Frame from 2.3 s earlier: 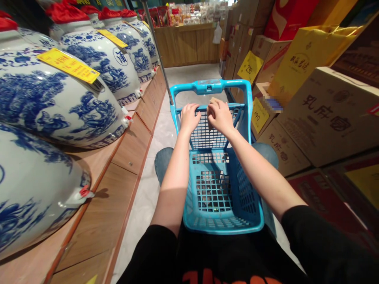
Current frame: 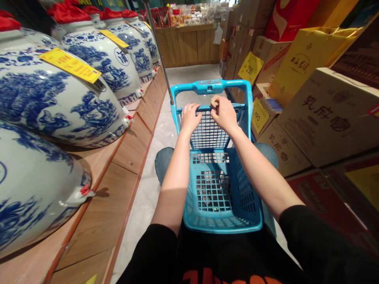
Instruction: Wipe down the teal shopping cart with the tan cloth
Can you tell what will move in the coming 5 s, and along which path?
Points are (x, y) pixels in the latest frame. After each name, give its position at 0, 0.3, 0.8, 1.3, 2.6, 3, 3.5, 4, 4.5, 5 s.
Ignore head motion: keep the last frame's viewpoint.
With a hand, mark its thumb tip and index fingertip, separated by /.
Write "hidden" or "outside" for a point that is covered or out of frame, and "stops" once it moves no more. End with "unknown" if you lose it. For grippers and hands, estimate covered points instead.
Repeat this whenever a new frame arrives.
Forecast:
tan cloth: (215, 103) (223, 101) (218, 101) (222, 101) (208, 105) (191, 104) (190, 104) (189, 105) (191, 102) (192, 101)
left hand: (198, 113)/(202, 106) (198, 113)/(201, 107) (198, 113)/(201, 106) (198, 113)/(201, 106) (205, 112)/(210, 104) (196, 113)/(194, 101) (190, 112)/(194, 104) stops
right hand: (214, 111)/(213, 102) (218, 109)/(219, 99) (214, 112)/(215, 101) (218, 110)/(218, 101) (212, 117)/(215, 95) (214, 115)/(216, 99) stops

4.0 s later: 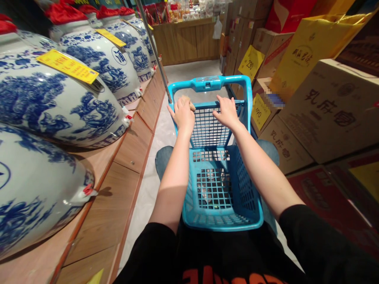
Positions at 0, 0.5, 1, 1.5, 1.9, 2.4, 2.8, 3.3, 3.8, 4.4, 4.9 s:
tan cloth: (188, 103) (190, 100) (191, 99) (186, 99) (185, 99) (186, 101) (196, 101) (186, 101) stops

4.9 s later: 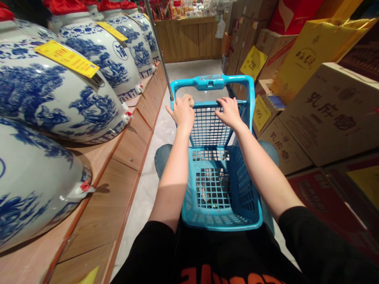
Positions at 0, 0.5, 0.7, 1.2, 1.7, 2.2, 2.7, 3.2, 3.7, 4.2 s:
tan cloth: (188, 99) (189, 100) (189, 100) (187, 99) (191, 99) (187, 100) (187, 103) (189, 113) (187, 117) (185, 121)
left hand: (190, 108)/(194, 99) (192, 109)/(194, 98) (191, 109)/(193, 99) (189, 108)/(192, 98) (192, 108)/(195, 98) (191, 108)/(193, 99) (183, 113)/(190, 107) (186, 115)/(187, 119) unknown
right hand: (217, 111)/(215, 101) (216, 111)/(214, 101) (216, 111)/(214, 102) (217, 111)/(215, 101) (218, 107)/(214, 101) (213, 115)/(209, 115) (215, 105)/(209, 101) stops

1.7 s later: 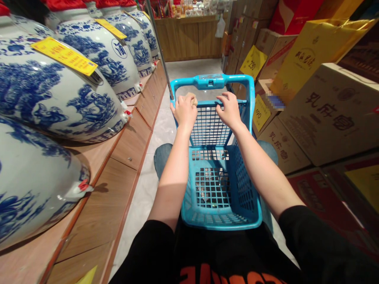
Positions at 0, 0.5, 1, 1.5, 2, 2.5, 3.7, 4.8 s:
tan cloth: (191, 99) (187, 99) (187, 102) (188, 112) (186, 117) (184, 121) (183, 126) (182, 112)
left hand: (192, 107)/(195, 97) (191, 107)/(193, 99) (183, 112)/(190, 106) (185, 114)/(187, 119) unknown
right hand: (218, 106)/(214, 100) (213, 115)/(209, 114) (215, 104)/(209, 100) stops

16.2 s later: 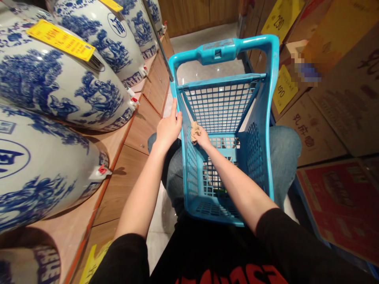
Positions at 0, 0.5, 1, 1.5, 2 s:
tan cloth: (195, 133) (198, 150) (196, 140) stops
left hand: (182, 111)/(173, 100) (181, 112)/(172, 101) (180, 112)/(172, 101) (191, 118)/(181, 99) (189, 118)/(180, 98)
right hand: (193, 136)/(191, 130) (198, 151)/(197, 148) (196, 148)/(193, 144) (199, 143)/(196, 143) (198, 146)/(193, 142)

